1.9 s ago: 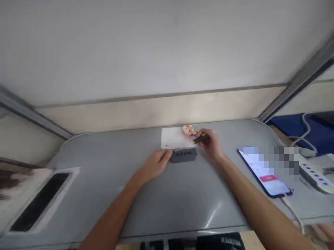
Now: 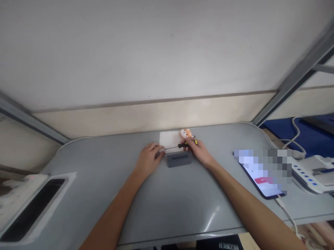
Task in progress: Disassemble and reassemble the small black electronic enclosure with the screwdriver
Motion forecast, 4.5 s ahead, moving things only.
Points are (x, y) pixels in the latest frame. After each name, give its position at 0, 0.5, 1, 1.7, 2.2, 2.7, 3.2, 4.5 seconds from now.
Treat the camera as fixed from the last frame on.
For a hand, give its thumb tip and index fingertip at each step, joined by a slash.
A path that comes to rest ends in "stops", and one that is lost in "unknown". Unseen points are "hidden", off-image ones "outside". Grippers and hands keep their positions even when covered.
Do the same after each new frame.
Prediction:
black and yellow screwdriver: (184, 144) (186, 144) (186, 144) (214, 137) (209, 139) (203, 136) (203, 136) (208, 137)
left hand: (163, 151)/(165, 148) (163, 150)/(163, 151) (165, 151)/(166, 152) (174, 159)/(179, 155) (180, 161)/(184, 154) stops
right hand: (186, 137)/(181, 144) (190, 135)/(184, 143) (189, 135)/(184, 143) (220, 123)/(214, 135) (213, 126)/(207, 137) (206, 129)/(202, 129) (204, 128)/(200, 132) (208, 130)/(207, 135)

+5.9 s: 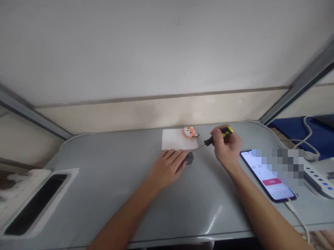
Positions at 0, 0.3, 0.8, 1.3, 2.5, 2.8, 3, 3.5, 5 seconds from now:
black and yellow screwdriver: (212, 140) (209, 143) (200, 136) (206, 140) (216, 131) (219, 159) (208, 166) (194, 170) (200, 147)
left hand: (185, 161)/(189, 153) (186, 161)/(190, 153) (186, 161)/(190, 153) (186, 162)/(191, 154) (176, 155)/(177, 154) (178, 155)/(179, 157) (178, 156)/(179, 158) (177, 155)/(178, 157) (170, 147)/(170, 150)
right hand: (213, 129)/(212, 136) (207, 138)/(207, 140) (195, 135)/(186, 124) (222, 118)/(210, 134) (227, 116)/(220, 124) (227, 145)/(221, 149) (208, 159)/(208, 162) (193, 165)/(193, 164) (212, 139)/(205, 144)

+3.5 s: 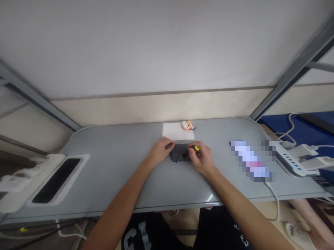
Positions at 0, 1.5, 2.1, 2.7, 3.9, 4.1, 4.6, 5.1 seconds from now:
black and yellow screwdriver: (189, 153) (195, 137) (198, 136) (201, 135) (195, 142) (191, 147) (196, 143) (198, 139)
dark grey enclosure shell: (182, 152) (181, 152) (181, 152) (179, 156) (169, 157) (169, 157) (170, 158) (167, 158)
left hand: (175, 144)/(176, 146) (169, 137)/(169, 140) (171, 135)/(170, 135) (171, 149)/(177, 145) (170, 146)/(174, 147) (169, 147)/(174, 147) (179, 156)/(180, 154) (169, 140)/(170, 142)
right hand: (188, 149)/(188, 149) (205, 129)/(199, 134) (209, 130)/(203, 134) (212, 128)/(206, 132) (201, 132)/(198, 137) (195, 135)/(193, 141) (202, 132)/(198, 138) (207, 130)/(201, 136)

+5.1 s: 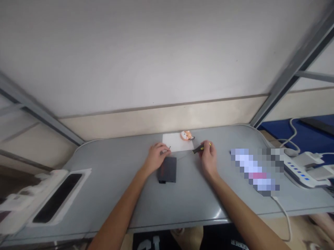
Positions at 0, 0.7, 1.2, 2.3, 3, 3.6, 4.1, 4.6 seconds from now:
black and yellow screwdriver: (198, 149) (199, 149) (207, 154) (197, 159) (198, 156) (197, 157) (185, 144) (186, 147)
dark grey enclosure shell: (168, 169) (168, 169) (181, 162) (190, 162) (193, 161) (193, 163) (193, 159) (193, 159)
left hand: (169, 151)/(170, 153) (162, 170)/(165, 159) (179, 175)/(177, 157) (176, 175)/(179, 156) (180, 170)/(183, 160) (178, 170)/(181, 164) stops
right hand: (205, 140)/(201, 146) (206, 140)/(202, 146) (209, 142)/(209, 149) (196, 153)/(195, 155) (198, 150)/(197, 152) (196, 151)/(196, 153) (184, 139)/(178, 133) (188, 138)/(184, 145)

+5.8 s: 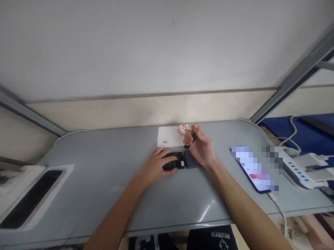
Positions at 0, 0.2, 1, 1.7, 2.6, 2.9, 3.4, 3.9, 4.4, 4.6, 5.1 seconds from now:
black and yellow screwdriver: (189, 142) (189, 141) (186, 141) stops
right hand: (196, 128)/(195, 133) (197, 126)/(193, 134) (194, 128)/(192, 133) (187, 122)/(181, 131) (190, 125)/(185, 130) (195, 122)/(190, 129) (189, 126)/(188, 130) (187, 128)/(185, 131) (189, 126)/(182, 131) (193, 124)/(186, 132) (191, 126)/(184, 134)

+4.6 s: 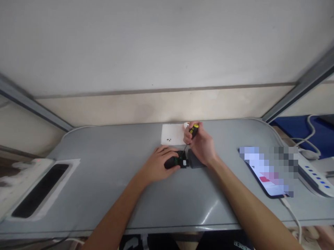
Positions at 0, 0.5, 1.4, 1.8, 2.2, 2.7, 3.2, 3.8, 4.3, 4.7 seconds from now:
right hand: (199, 121)/(191, 129) (197, 122)/(189, 131) (196, 125)/(189, 133) (196, 125)/(188, 134) (197, 125)/(189, 133) (197, 125)/(190, 133) (197, 124)/(190, 133) (200, 122)/(190, 132) (197, 123)/(189, 133) (194, 125)/(187, 135)

